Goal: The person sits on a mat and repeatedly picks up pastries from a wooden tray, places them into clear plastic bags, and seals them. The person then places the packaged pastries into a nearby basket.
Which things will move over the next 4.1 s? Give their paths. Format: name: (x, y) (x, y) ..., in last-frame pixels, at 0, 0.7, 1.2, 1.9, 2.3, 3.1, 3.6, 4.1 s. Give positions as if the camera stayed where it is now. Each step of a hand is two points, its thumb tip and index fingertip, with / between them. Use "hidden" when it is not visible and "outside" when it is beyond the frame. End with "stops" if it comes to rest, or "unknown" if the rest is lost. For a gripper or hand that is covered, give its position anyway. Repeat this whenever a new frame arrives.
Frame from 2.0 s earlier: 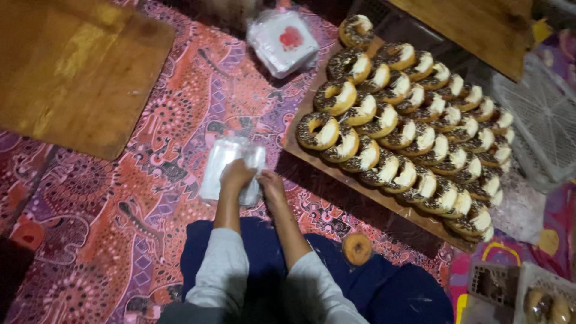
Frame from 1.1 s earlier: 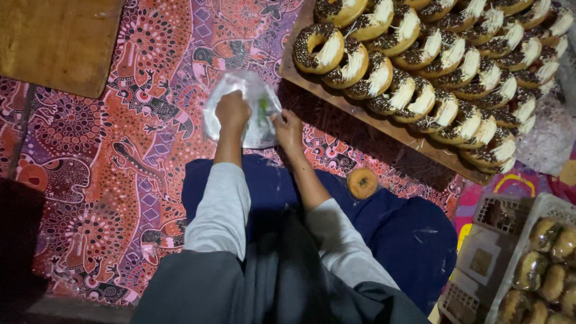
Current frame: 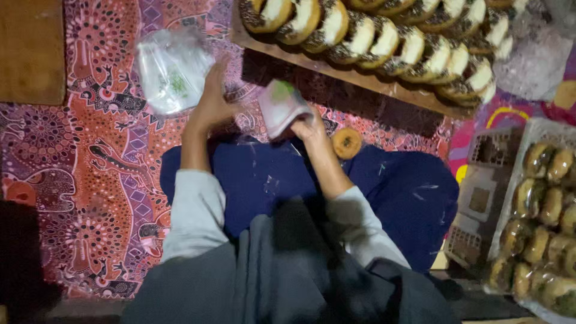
small stack of green-logo bags: (284, 106) (232, 95) (281, 109) (266, 110) (271, 96) (268, 89) (275, 99) (272, 99)
left hand: (242, 99)/(221, 55) (221, 110)/(211, 104) (277, 107)/(274, 96) (250, 75)/(249, 68) (257, 87)/(256, 82) (257, 92)/(255, 74) (256, 77)/(258, 65) (263, 84)/(263, 77)
right hand: (296, 97)/(286, 92) (301, 108)/(298, 101) (290, 109)/(288, 100) (285, 124)/(286, 122) (279, 121)/(283, 113) (286, 101)/(284, 94) (290, 104)/(290, 97) (278, 118)/(277, 111)

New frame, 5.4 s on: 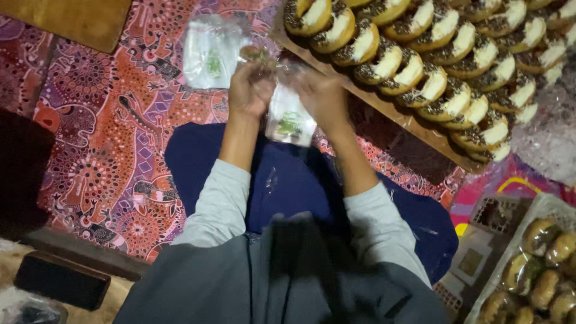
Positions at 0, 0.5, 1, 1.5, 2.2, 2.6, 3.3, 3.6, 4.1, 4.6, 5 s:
small stack of green-logo bags: (292, 115) (292, 115) (292, 115) (292, 115) (292, 115) (292, 115) (292, 115) (292, 115) (292, 115) (308, 113) (294, 115)
chocolate and cream donut: (308, 14) (321, 35) (294, 94) (289, 94) (263, 146) (224, 213) (222, 199) (245, 197) (228, 168) (348, 145) (358, 165)
clear bag with green logo: (264, 65) (235, 51) (236, 52) (283, 89) (260, 152) (222, 212) (221, 197) (245, 195) (228, 168) (348, 145) (358, 167)
left hand: (256, 54)/(253, 37) (212, 53)/(230, 44) (215, 55)/(229, 39) (253, 74)/(277, 54) (277, 176)/(278, 160) (203, 177)/(209, 172) (201, 184)/(207, 174) (197, 175)/(216, 163) (205, 173)/(204, 186) (310, 110)/(307, 96) (289, 114)/(291, 112)
right hand: (287, 80)/(285, 67) (307, 55)/(348, 19) (286, 118)/(315, 81) (282, 126)/(311, 85) (280, 155)/(280, 114) (229, 195)/(230, 190) (273, 168)/(266, 153) (256, 173)/(249, 161) (254, 158)/(261, 163) (348, 137)/(359, 130) (327, 121)/(345, 107)

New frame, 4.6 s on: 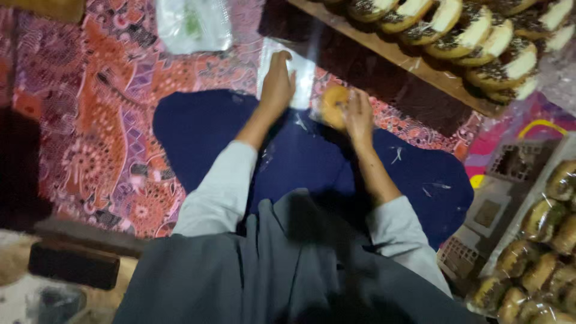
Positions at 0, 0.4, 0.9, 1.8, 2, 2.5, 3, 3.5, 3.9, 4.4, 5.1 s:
small stack of green-logo bags: (290, 74) (277, 81) (281, 73) stops
chocolate and cream donut: (336, 106) (345, 125) stops
chocolate and cream donut: hidden hidden hidden outside (299, 56) (268, 37) (254, 52) (227, 131) (216, 165) (210, 154) (235, 152)
clear bag with green logo: (335, 106) (346, 127) stops
clear bag with green logo: hidden hidden (279, 60) (227, 15) (216, 15) (266, 33) (257, 50) (231, 124) (217, 157) (211, 140) (234, 146)
left hand: (294, 73)/(289, 57) (273, 80)/(275, 78) (264, 55)/(259, 40) (190, 12)/outside (186, 21)/(208, 0) (269, 65)/(285, 41) (293, 113)/(293, 102) (217, 133)/(219, 126) (201, 136)/(206, 131) (200, 143)/(201, 133) (197, 136)/(205, 139)
right hand: (337, 100)/(348, 91) (313, 83)/(331, 66) (291, 76)/(290, 57) (302, 16)/outside (290, 81)/(307, 31) (281, 69)/(299, 22) (285, 70)/(285, 28) (260, 125)/(260, 114) (215, 149)/(206, 142) (259, 137)/(254, 114) (242, 117)/(240, 123)

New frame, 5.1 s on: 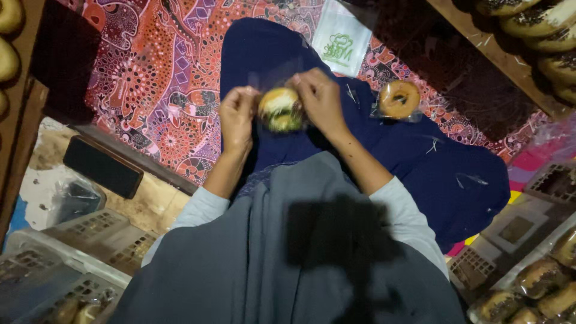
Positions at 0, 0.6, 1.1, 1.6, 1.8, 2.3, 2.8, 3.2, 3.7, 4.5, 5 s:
chocolate and cream donut: (399, 99) (399, 99) hidden hidden hidden (431, 164) (418, 166) (406, 174) (393, 170) (423, 175) (530, 226)
chocolate and cream donut: (282, 110) (285, 91) (404, 100) (399, 101) (393, 97) (439, 140) (400, 147) (390, 156) (377, 155) (403, 163) (496, 201)
clear bag with green logo: (398, 101) (398, 101) hidden hidden hidden (430, 164) (418, 167) (407, 175) (393, 171) (423, 176) (532, 225)
clear bag with green logo: (282, 104) (285, 91) (400, 101) (396, 102) (391, 96) (439, 140) (400, 147) (390, 156) (377, 155) (403, 163) (497, 199)
left hand: (248, 85)/(255, 91) (256, 98)/(257, 107) (373, 88)/(369, 85) (355, 78)/(356, 79) (363, 91)/(367, 89) (422, 110)/(432, 132) (409, 123)/(419, 137) (402, 135)/(408, 147) (383, 136)/(387, 144) (407, 145)/(415, 146) (482, 169)/(487, 164)
right hand: (299, 74)/(294, 81) (323, 93)/(330, 95) (417, 92)/(415, 88) (404, 93)/(435, 86) (394, 97)/(404, 84) (441, 178)/(492, 163) outside outside outside outside (517, 220)/(541, 206)

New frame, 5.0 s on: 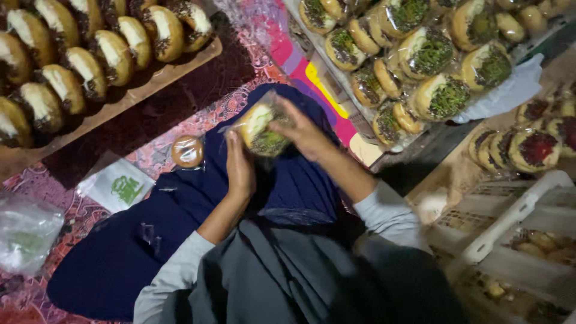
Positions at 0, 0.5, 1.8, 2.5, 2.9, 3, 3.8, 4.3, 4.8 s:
small stack of green-logo bags: (117, 184) (117, 184) (117, 184) (117, 184) (130, 198) (131, 195) (100, 218) stops
clear bag with green logo: hidden hidden hidden hidden hidden hidden (69, 229) (57, 216) (40, 218)
left hand: (231, 137)/(236, 126) (230, 168)/(240, 166) (253, 213)/(255, 195) (104, 198)/(89, 196) (111, 203)/(111, 199) (111, 202)/(108, 197) (66, 234)/(38, 233) (84, 239)/(77, 215) (23, 231)/(18, 226)

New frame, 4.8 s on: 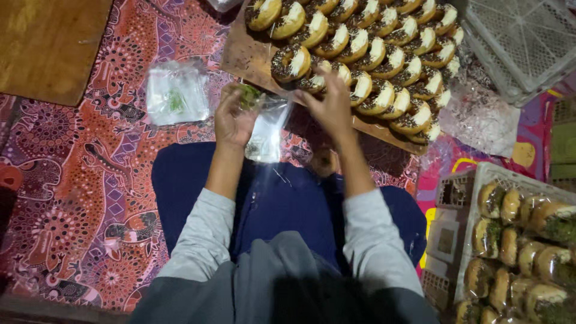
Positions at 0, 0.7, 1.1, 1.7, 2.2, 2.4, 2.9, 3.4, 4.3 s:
chocolate and cream donut: (291, 63) (282, 99) (296, 112) (308, 118) (284, 127) (240, 157) (203, 192) (217, 195) (201, 165)
clear bag with green logo: (250, 97) (248, 82) (255, 88) (306, 111) (286, 127) (235, 158) (199, 185) (215, 187) (205, 161)
left hand: (236, 93)/(236, 86) (236, 91)/(253, 76) (282, 95)/(300, 89) (284, 98)/(305, 81) (302, 169)/(300, 160) (262, 191)/(260, 172) (181, 172)/(186, 168) (195, 169)/(198, 166) (188, 159)/(192, 155)
right hand: (295, 99)/(308, 76) (274, 129)/(312, 93) (292, 138)/(332, 99) (300, 134)/(336, 109) (286, 145)/(299, 118) (257, 165)/(256, 139) (194, 181)/(189, 174) (232, 146)/(225, 133) (223, 174)/(224, 141)

